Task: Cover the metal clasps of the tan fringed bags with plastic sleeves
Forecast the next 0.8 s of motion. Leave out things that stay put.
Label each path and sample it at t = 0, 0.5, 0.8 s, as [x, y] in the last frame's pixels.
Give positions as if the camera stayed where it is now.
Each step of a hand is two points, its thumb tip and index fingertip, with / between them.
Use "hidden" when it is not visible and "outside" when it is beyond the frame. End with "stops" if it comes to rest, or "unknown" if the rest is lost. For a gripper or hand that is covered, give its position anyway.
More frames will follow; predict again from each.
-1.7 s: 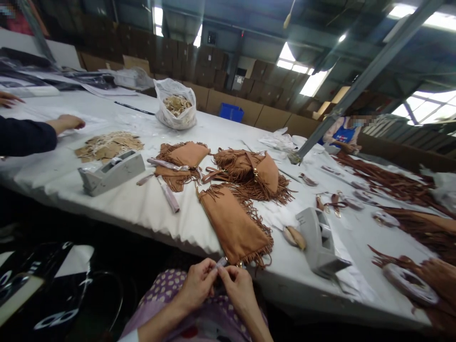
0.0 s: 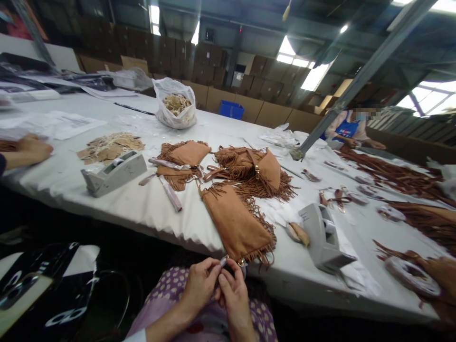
translucent plastic sleeve: [222, 264] [220, 276] [211, 261]
left hand: [221, 265]/[223, 269] [219, 271]/[218, 270] [207, 262]/[208, 255]
right hand: [219, 271]/[226, 260] [230, 265]/[228, 248] [247, 258]/[242, 253]

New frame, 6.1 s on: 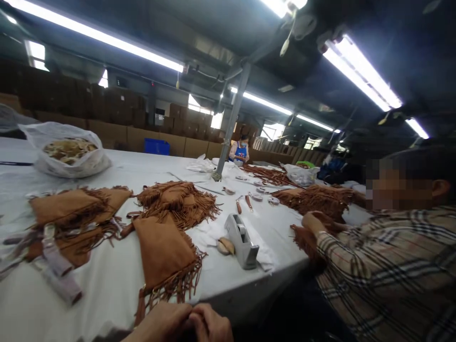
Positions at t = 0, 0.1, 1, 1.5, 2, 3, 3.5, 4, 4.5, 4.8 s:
tan fringed bag: [165, 255] [165, 254] [167, 254] [167, 253] [166, 253] [160, 247] stops
long translucent plastic sleeve: hidden hidden hidden [262, 257] [258, 252] [183, 270] [182, 275] [188, 267] [189, 266] [184, 267]
left hand: [191, 320]/[190, 325] [190, 307]/[193, 312] [165, 283]/[168, 287] unknown
right hand: [191, 315]/[188, 314] [196, 306]/[193, 302] [231, 246]/[231, 244] [260, 250]/[261, 253] [260, 243]/[261, 247] [178, 272]/[179, 274] [176, 276]/[175, 283] [186, 261]/[185, 267] [184, 265]/[183, 271] [174, 274]/[174, 278]

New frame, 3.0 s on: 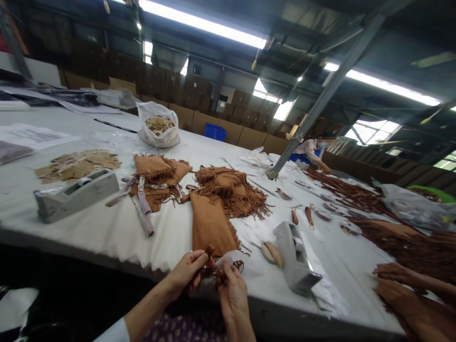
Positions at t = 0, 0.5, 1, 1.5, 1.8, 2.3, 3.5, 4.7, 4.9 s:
long translucent plastic sleeve: [229, 260] [228, 265] [234, 260] [237, 260] [231, 258] [232, 263] [168, 293] [188, 271] [187, 273]
left hand: [209, 254]/[212, 266] [213, 259]/[212, 271] [211, 262]/[209, 275] [214, 264]/[214, 276] [214, 266]/[213, 278] [214, 269]/[212, 279] [166, 301]/[173, 300] [193, 260]/[192, 276] [193, 258]/[194, 271]
right hand: [224, 259]/[224, 261] [223, 262]/[219, 267] [234, 253]/[230, 258] [232, 257]/[228, 261] [222, 260]/[219, 263] [220, 263]/[220, 267] [199, 277]/[200, 270] [195, 259]/[190, 265] [192, 264]/[191, 264]

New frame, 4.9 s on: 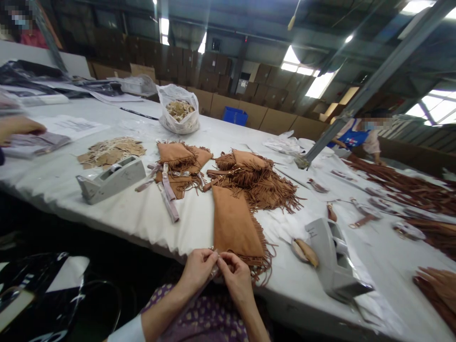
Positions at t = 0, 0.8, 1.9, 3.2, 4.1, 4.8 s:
long translucent plastic sleeve: [214, 266] [203, 278] [207, 268] [209, 275] [220, 271] [221, 273]
left hand: [220, 251]/[220, 264] [216, 248]/[210, 266] [208, 264]/[211, 261] [196, 269]/[201, 267] [220, 273]/[213, 285] [221, 275]/[215, 284]
right hand: [219, 258]/[218, 257] [213, 266]/[213, 277] [210, 260]/[208, 265] [219, 257]/[217, 266] [343, 274]/[332, 271] [362, 277]/[358, 282]

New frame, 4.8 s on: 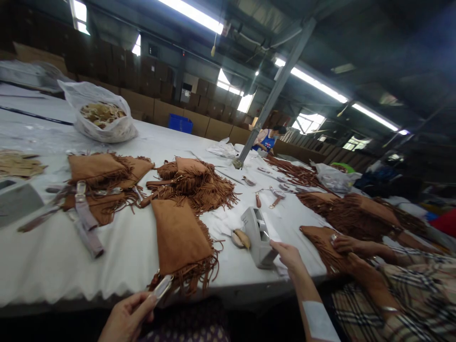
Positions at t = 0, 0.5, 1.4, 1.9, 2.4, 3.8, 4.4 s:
long translucent plastic sleeve: [161, 289] [161, 290] [157, 289] [157, 289] [154, 295] [157, 298] [154, 322]
piece of clear tape: [269, 240] [277, 252] [166, 300] [157, 293] hidden hidden hidden
left hand: [158, 292]/[156, 304] [158, 294]/[157, 305] [156, 292]/[159, 300] [154, 294]/[161, 299] [152, 303]/[156, 281] [157, 288]/[153, 289] [153, 293]/[153, 296]
right hand: [271, 240]/[270, 245] [280, 253]/[278, 255] [166, 297]/[167, 309] [157, 287]/[160, 304] [155, 287]/[158, 302] [163, 289]/[172, 271] [161, 298]/[176, 273]

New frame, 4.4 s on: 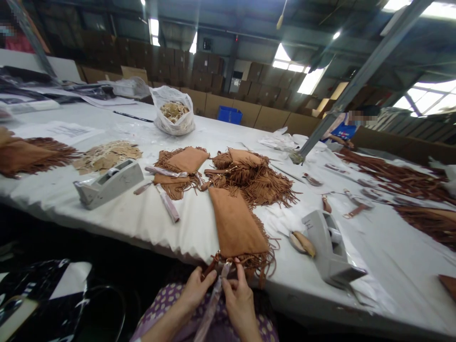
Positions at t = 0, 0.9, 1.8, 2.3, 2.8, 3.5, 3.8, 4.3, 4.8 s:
long translucent plastic sleeve: [217, 293] [224, 279] [232, 273] [232, 274] [224, 280] [220, 285] [221, 283] hidden hidden
translucent plastic sleeve: hidden hidden [288, 231] [301, 227] [279, 228] [241, 230] [240, 234] [225, 257] [208, 282]
left hand: [216, 268]/[214, 271] [234, 259]/[244, 247] [239, 248]/[236, 258] [238, 245]/[236, 257] [238, 243]/[236, 253] [237, 243]/[237, 250] [234, 250]/[232, 241] [216, 255]/[217, 243] [218, 274]/[217, 283]
right hand: [224, 276]/[234, 259] [240, 253]/[237, 247] [297, 226]/[297, 227] [300, 223]/[301, 227] unknown

